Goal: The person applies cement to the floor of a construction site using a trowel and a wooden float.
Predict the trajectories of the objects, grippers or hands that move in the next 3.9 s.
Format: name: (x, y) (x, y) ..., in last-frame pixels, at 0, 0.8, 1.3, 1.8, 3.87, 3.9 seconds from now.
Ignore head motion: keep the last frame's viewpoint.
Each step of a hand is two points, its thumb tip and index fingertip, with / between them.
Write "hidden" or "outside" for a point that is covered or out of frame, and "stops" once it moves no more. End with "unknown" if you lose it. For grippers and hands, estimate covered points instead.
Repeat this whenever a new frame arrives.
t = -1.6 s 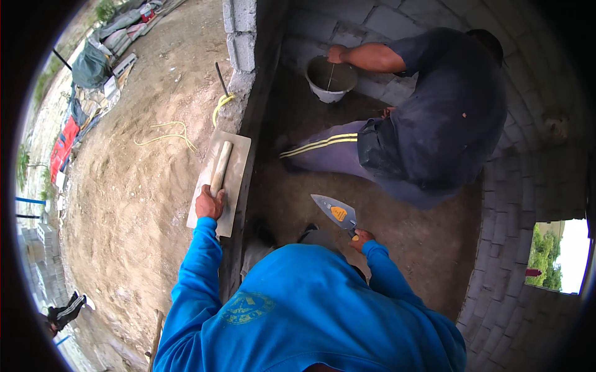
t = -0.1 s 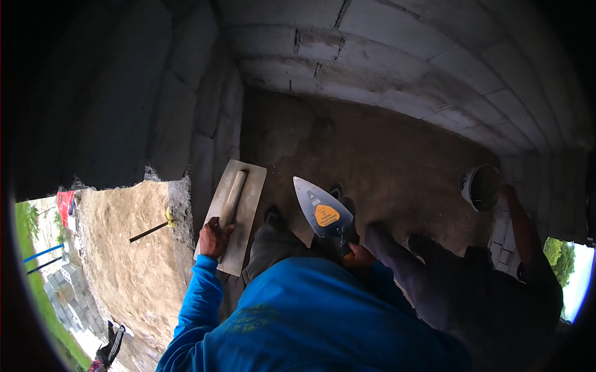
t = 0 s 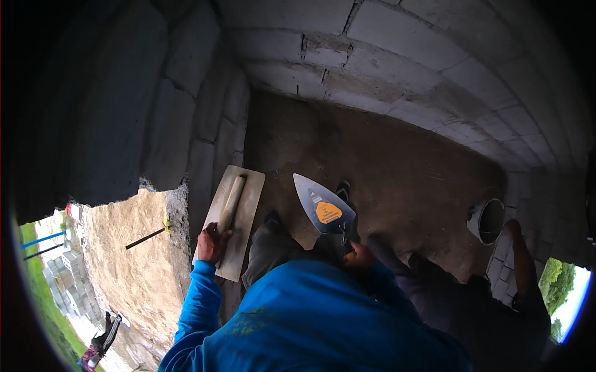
wooden float: (229, 220) (251, 170) (251, 163) (252, 166) (255, 143) (255, 142)
steel trowel with yellow label: (328, 212) (303, 135) (283, 140) (291, 156) (354, 81) (353, 78)
left hand: (229, 232)/(216, 225) (257, 173)/(252, 174) (257, 166)/(254, 165) (257, 172)/(250, 168) (257, 155)/(249, 153) (256, 150)/(248, 148)
right hand: (341, 262)/(342, 247) (320, 149)/(322, 146) (294, 150)/(296, 150) (302, 170)/(303, 174) (351, 89)/(350, 86) (353, 80)/(352, 78)

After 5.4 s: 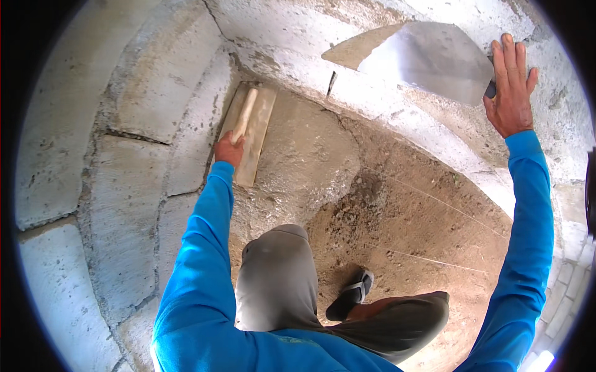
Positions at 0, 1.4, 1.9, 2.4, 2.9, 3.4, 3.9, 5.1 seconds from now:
wooden float: (244, 133) (253, 134) (297, 151) (249, 148) (271, 142) (307, 153) (240, 157) (244, 140)
steel trowel with yellow label: (433, 63) (435, 68) (434, 64) (387, 175) (369, 175) (375, 176) (376, 176) (376, 215)
left hand: (243, 138)/(232, 131) (246, 142)/(236, 132) (292, 156)/(281, 145) (249, 156)/(239, 150) (271, 151)/(261, 141) (312, 164)/(301, 153) (238, 169)/(227, 158) (243, 149)/(234, 140)
right hand: (485, 83)/(491, 43) (490, 89)/(496, 45) (491, 86)/(496, 48) (385, 210)/(390, 201) (352, 215)/(360, 214) (353, 215)/(362, 211) (358, 218)/(364, 217) (366, 247)/(369, 247)

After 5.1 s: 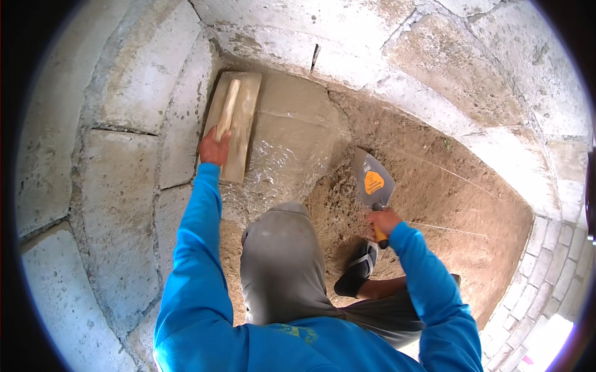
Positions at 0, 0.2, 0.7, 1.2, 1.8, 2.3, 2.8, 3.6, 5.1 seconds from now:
wooden float: (230, 125) (243, 120) (314, 139) (231, 151) (227, 140) (233, 117) (278, 124) (317, 140) (330, 142)
steel trowel with yellow label: (373, 183) (399, 187) (429, 190) (374, 208) (385, 200) (393, 200) (400, 195) (410, 190) (430, 187)
left hand: (231, 134)/(221, 127) (241, 126)/(229, 122) (321, 149)/(308, 137) (233, 164)/(223, 154) (224, 150)/(210, 144) (234, 122)/(222, 117) (279, 131)/(265, 125) (316, 148)/(312, 135) (328, 155)/(329, 136)
right hand: (368, 216)/(371, 216) (412, 239)/(416, 239) (434, 241)/(437, 240) (407, 253)/(409, 251) (414, 246)/(419, 244) (420, 247)/(425, 246) (425, 243)/(430, 241) (433, 243)/(436, 241) (444, 229)/(445, 231)

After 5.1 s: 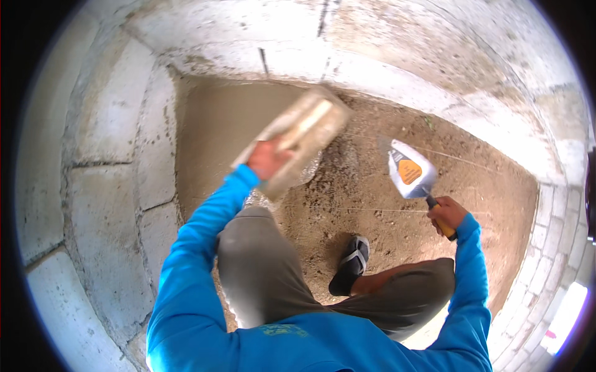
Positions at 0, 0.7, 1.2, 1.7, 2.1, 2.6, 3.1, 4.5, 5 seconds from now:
wooden float: (293, 141) (194, 158) (201, 146) (214, 133) (285, 144) (204, 153) (227, 154) (256, 82) (274, 165)
steel trowel with yellow label: (409, 171) (397, 174) (435, 189) (479, 150) (427, 139) (427, 142) (427, 147) (375, 121) (372, 166)
left hand: (292, 154)/(291, 135) (191, 176)/(183, 166) (197, 158)/(192, 152) (213, 139)/(201, 134) (289, 151)/(280, 140) (201, 165)/(193, 156) (227, 165)/(215, 158) (278, 80)/(273, 63) (282, 174)/(263, 165)
right hand: (430, 215)/(433, 217) (406, 213)/(404, 216) (437, 236)/(438, 237) (460, 245)/(462, 236) (429, 232)/(432, 229) (434, 221)/(436, 218) (434, 222)/(437, 222) (371, 232)/(380, 226) (374, 249)/(384, 240)

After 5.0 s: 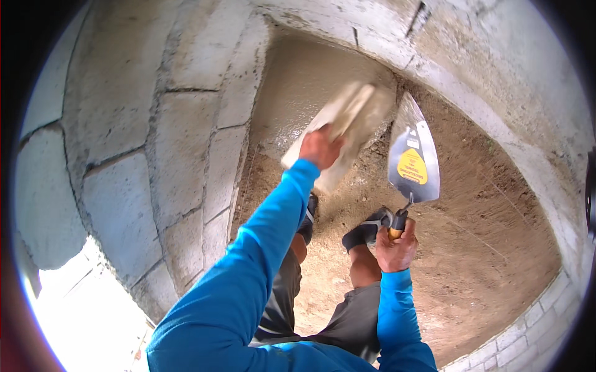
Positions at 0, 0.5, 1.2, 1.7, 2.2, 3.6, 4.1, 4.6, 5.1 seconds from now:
wooden float: (340, 130) (267, 223) (271, 231) (269, 227) (258, 210) (286, 86) (311, 85) (375, 122) (281, 111)
steel trowel with yellow label: (413, 165) (316, 199) (280, 156) (295, 157) (309, 173) (309, 201) (314, 213) (326, 246) (313, 240)
left hand: (343, 140)/(331, 126) (264, 235)/(264, 231) (271, 246)/(269, 240) (270, 244)/(267, 237) (257, 229)/(252, 221) (284, 87)/(272, 81) (309, 90)/(297, 83) (378, 129)/(371, 115) (276, 122)/(267, 113)
right hand: (384, 227)/(395, 224) (344, 217)/(351, 206) (298, 166)/(311, 153) (313, 162)/(323, 147) (325, 202)/(333, 204) (328, 239)/(339, 236) (336, 248)/(346, 241) (338, 265)/(347, 258) (334, 264)/(342, 257)

